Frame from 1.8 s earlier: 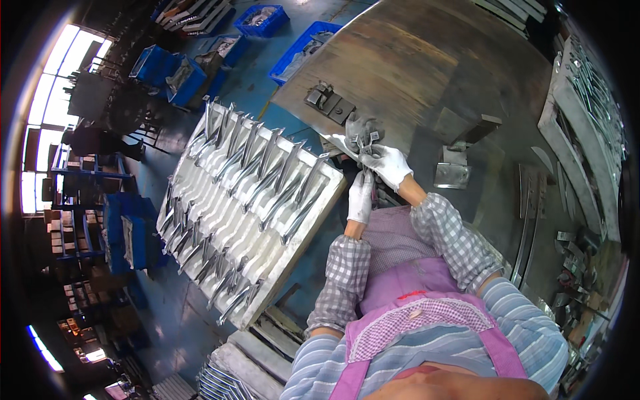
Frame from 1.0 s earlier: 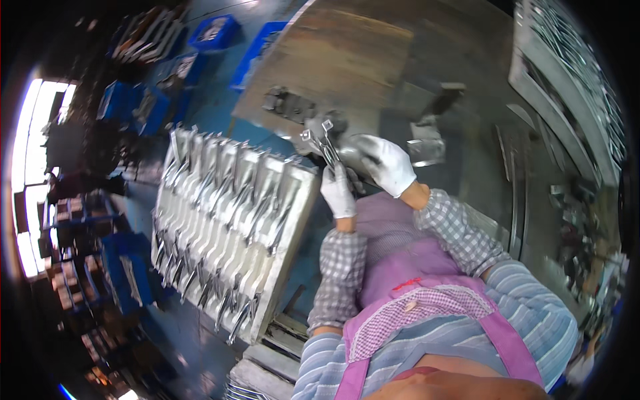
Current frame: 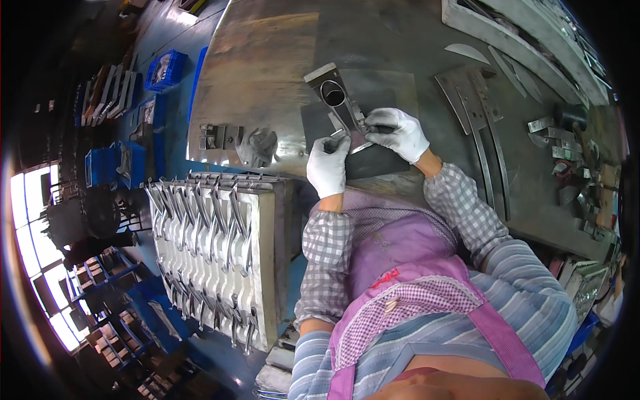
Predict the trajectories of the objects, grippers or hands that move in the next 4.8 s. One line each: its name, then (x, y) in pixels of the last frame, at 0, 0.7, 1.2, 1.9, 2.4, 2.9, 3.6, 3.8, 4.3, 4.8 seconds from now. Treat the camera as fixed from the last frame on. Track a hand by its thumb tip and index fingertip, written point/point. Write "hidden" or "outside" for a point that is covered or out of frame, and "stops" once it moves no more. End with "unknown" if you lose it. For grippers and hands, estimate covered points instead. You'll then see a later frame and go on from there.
forked chrome metal tube: (341, 108) (340, 109) (188, 226) hidden hidden hidden hidden hidden hidden hidden
forked chrome metal tube: hidden hidden hidden (159, 205) (159, 188) (367, 104) (344, 111) (342, 113) (354, 116) (171, 208)
left hand: (346, 139)/(334, 142) (344, 144)/(332, 149) (191, 218)/(187, 219) (174, 215)/(173, 215) (172, 192)/(174, 190) (340, 168)/(341, 162) (346, 142)/(333, 143) (348, 143)/(335, 146) (344, 146)/(332, 145) (176, 207)/(169, 200)
right hand: (372, 139)/(370, 125) (369, 131)/(366, 118) (356, 144)/(350, 138) (347, 157)/(343, 153) (345, 161)/(336, 155) (352, 134)/(354, 127) (376, 131)/(373, 115) (370, 142)/(370, 127) (357, 134)/(353, 119) (336, 145)/(321, 139)

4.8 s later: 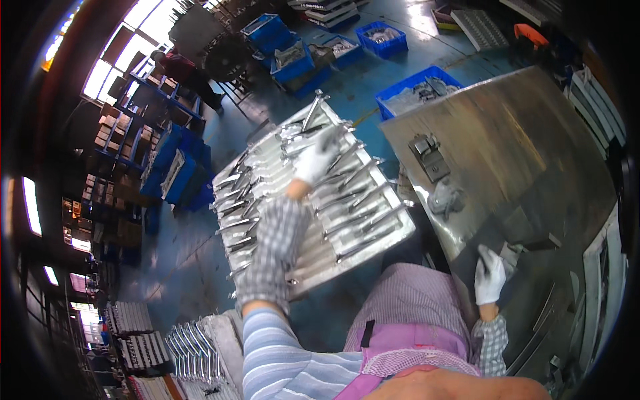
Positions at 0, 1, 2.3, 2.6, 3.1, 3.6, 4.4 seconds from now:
forked chrome metal tube: hidden (306, 125) (521, 251) (519, 250) (504, 246) (507, 242) (581, 302)
left hand: (346, 150)/(342, 136) (299, 140)/(294, 133) (483, 264)/(484, 254) (486, 259)/(484, 252) (487, 264)/(480, 258) (489, 263)/(482, 257) (495, 373)/(490, 374)
right hand: (485, 261)/(486, 249) (471, 265)/(467, 256) (507, 261)/(514, 261) (505, 261)/(512, 257) (500, 282)/(509, 274) (505, 275)/(511, 269) (575, 299)/(577, 294)

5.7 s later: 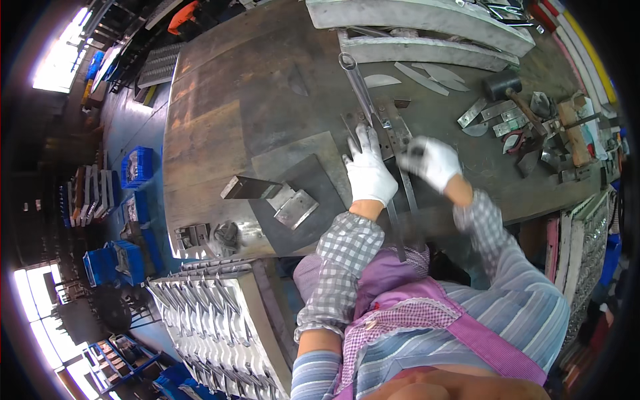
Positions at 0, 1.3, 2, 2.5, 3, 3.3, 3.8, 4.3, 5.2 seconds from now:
forked chrome metal tube: (360, 92) (373, 92) (260, 261) (250, 260) (253, 257) (255, 255) (252, 259) (248, 260) (245, 265)
left hand: (385, 169)/(367, 131) (405, 162)/(376, 130) (274, 266)/(270, 265) (262, 264)/(261, 265) (265, 259)/(270, 264) (270, 261)/(276, 267) (278, 256)/(275, 250) (270, 252)/(264, 249) (260, 258)/(247, 261)
right hand: (398, 162)/(407, 144) (383, 117)/(383, 100) (251, 265)/(250, 256) (234, 260)/(238, 253) (235, 261)/(241, 253) (236, 258)/(252, 251) (242, 272)/(240, 266) (238, 273)/(242, 257) (235, 279)/(238, 265)

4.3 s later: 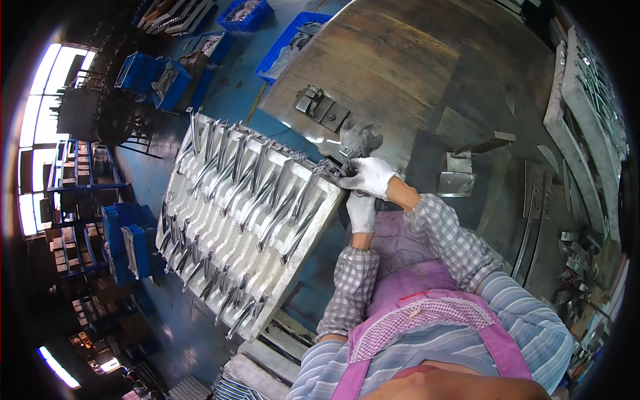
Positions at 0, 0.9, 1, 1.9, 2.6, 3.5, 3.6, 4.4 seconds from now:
forked chrome metal tube: (350, 178) (349, 181) (342, 180) (458, 151) (454, 154) (459, 224) (467, 229) (481, 261)
left hand: (372, 188)/(365, 180) (365, 186)/(345, 177) (370, 189)/(361, 184) (445, 179)/(432, 174) (440, 182)/(429, 177) (459, 250)/(452, 254) (464, 251)/(458, 255) (468, 252)/(478, 240)
right hand: (341, 184)/(350, 170) (340, 188)/(342, 175) (365, 193)/(357, 171) (469, 183)/(472, 163) (464, 187)/(470, 178) (518, 252)/(530, 233) (514, 252)/(529, 236) (493, 256)/(477, 263)

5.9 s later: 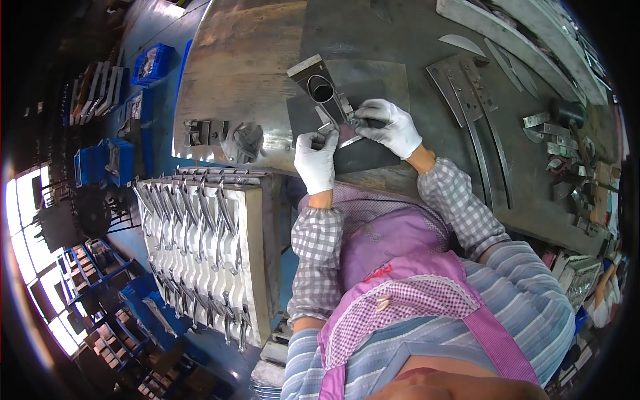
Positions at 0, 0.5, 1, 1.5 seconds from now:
forked chrome metal tube: (330, 104) (326, 108) (321, 106) (416, 162)
left hand: (333, 133)/(323, 139) (332, 134)/(321, 139) (332, 137)/(320, 140) (420, 226)/(423, 217)
right hand: (362, 134)/(359, 119) (360, 132)/(357, 121) (329, 130)/(324, 114) (404, 193)/(404, 183)

